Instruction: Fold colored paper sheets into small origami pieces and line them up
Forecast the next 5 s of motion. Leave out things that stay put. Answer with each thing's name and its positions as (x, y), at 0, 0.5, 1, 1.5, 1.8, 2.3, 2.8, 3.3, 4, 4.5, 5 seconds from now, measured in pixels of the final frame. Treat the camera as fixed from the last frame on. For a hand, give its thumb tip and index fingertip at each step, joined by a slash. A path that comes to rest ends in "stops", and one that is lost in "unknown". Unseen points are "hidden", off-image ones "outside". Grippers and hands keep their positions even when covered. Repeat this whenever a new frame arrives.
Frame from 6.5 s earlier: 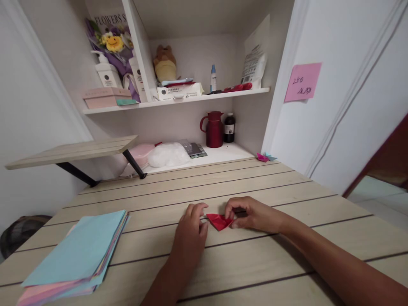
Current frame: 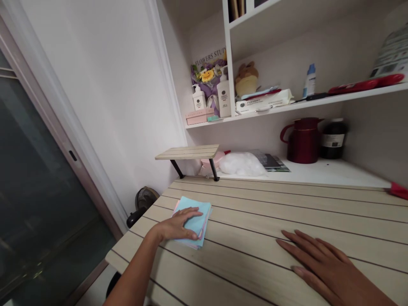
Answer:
light blue paper sheet: (196, 216) (196, 216) (196, 216) (196, 216) (196, 217) (219, 197) (305, 254) (323, 273) (311, 252) (326, 277) (316, 247)
left hand: (197, 241)/(201, 215) (194, 245)/(200, 216) (194, 244)/(200, 217) (193, 240)/(200, 218) (194, 236)/(197, 230) (213, 203)/(210, 205) (300, 221)/(297, 226) (305, 227)/(299, 231) (324, 256)/(312, 233) (320, 261)/(315, 263) (277, 222)/(276, 211)
right hand: (295, 274)/(279, 245) (296, 276)/(280, 246) (297, 276)/(281, 245) (298, 276)/(281, 245) (296, 275)/(279, 244) (301, 257)/(289, 225) (355, 238)/(322, 210) (329, 242)/(315, 219) (342, 235)/(331, 217) (338, 240)/(323, 216) (347, 232)/(335, 223)

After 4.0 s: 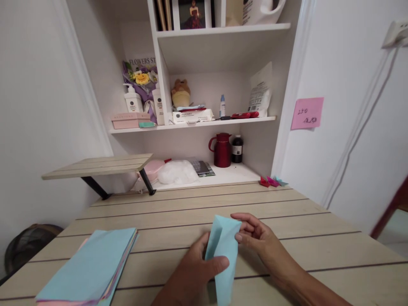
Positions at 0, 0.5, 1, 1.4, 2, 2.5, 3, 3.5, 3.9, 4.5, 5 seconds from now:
light blue paper sheet: (224, 252) (233, 272) (228, 243) (227, 242) (228, 241) (227, 240) (227, 240) (227, 244) (226, 243) (227, 247) (229, 247)
left hand: (226, 260)/(222, 236) (226, 264)/(223, 268) (198, 235)/(198, 222) (238, 287)/(241, 255) (231, 281)/(235, 255) (225, 279)/(236, 256) (215, 267)/(227, 247) (216, 277)/(238, 261) (216, 279)/(240, 258) (218, 276)/(239, 262) (222, 272)/(241, 266)
right hand: (237, 234)/(232, 217) (235, 239)/(228, 218) (241, 227)/(235, 221) (238, 231)/(233, 228) (254, 247)/(233, 222) (252, 244)/(234, 224) (244, 247)/(234, 245) (239, 246)/(235, 241) (238, 240)/(234, 229) (239, 241)/(235, 240) (239, 244)/(243, 239)

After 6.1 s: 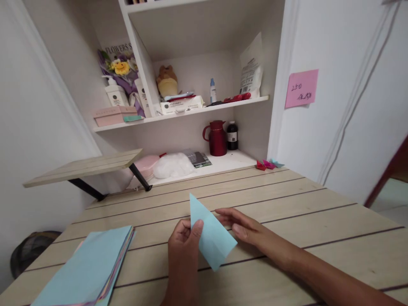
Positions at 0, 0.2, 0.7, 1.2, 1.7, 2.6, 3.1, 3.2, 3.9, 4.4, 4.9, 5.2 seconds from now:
light blue paper sheet: (212, 235) (212, 234) (243, 246) (236, 234) (231, 234) (223, 234) (225, 232) (225, 231) (223, 233) (220, 217) (217, 214) (215, 216)
left hand: (202, 221)/(199, 233) (211, 225)/(205, 236) (207, 234)/(219, 231) (228, 256)/(231, 238) (224, 257)/(227, 237) (226, 257)/(227, 235) (222, 256)/(231, 243) (222, 255)/(231, 243) (228, 252)/(234, 249) (207, 231)/(207, 216) (216, 228)/(212, 229) (213, 226)/(212, 231)
right hand: (233, 225)/(219, 214) (229, 239)/(214, 219) (237, 230)/(234, 233) (237, 214)/(231, 224) (246, 232)/(227, 222) (225, 230)/(231, 227) (240, 212)/(238, 206) (237, 224)/(232, 210) (225, 235)/(223, 226) (222, 218)/(232, 217) (219, 215)/(230, 218) (220, 215)/(229, 221)

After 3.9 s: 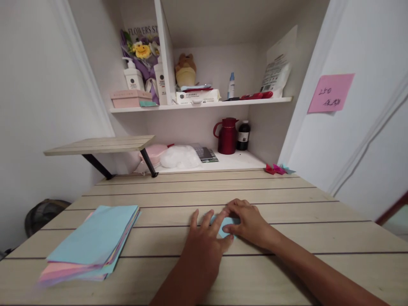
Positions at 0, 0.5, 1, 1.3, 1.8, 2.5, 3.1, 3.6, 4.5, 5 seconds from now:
light blue paper sheet: (225, 226) (225, 210) (223, 206) (221, 208) (226, 224) (235, 235) (237, 237) (239, 237) (234, 243) (236, 241)
left hand: (229, 244)/(235, 242) (210, 220)/(213, 207) (221, 219)/(215, 220) (218, 217)/(215, 222) (216, 220)/(214, 235) (224, 228)/(218, 242) (224, 228)/(217, 242) (224, 228)/(217, 242) (215, 228)/(218, 216) (229, 246)/(232, 225)
right hand: (226, 228)/(226, 219) (227, 211)/(236, 212) (225, 207)/(235, 212) (226, 207)/(234, 215) (241, 202)/(224, 198) (242, 217)/(228, 203) (241, 218)/(228, 209) (237, 222)/(228, 210) (237, 232)/(234, 227) (242, 230)/(236, 227)

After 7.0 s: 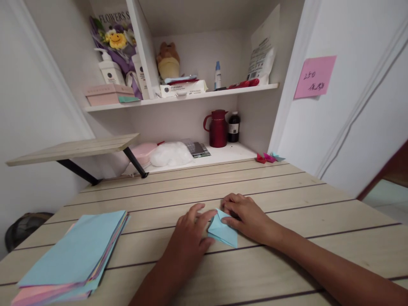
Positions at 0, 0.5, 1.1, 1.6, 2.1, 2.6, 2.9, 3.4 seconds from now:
light blue paper sheet: (222, 229) (225, 228) (224, 229) (222, 234) (220, 247) (221, 248) (220, 249) (209, 220)
left hand: (209, 242)/(217, 216) (212, 246)/(222, 229) (214, 248)/(224, 230) (209, 246)/(215, 246) (217, 246)/(213, 228) (213, 246)/(210, 237) (216, 246)/(214, 226) (209, 218)/(201, 222)
right hand: (224, 219)/(227, 218) (236, 212)/(229, 205) (231, 228)/(223, 216) (226, 219)/(223, 210) (218, 232)/(216, 221) (220, 236)/(221, 231) (217, 237)/(222, 235) (211, 234)/(207, 205)

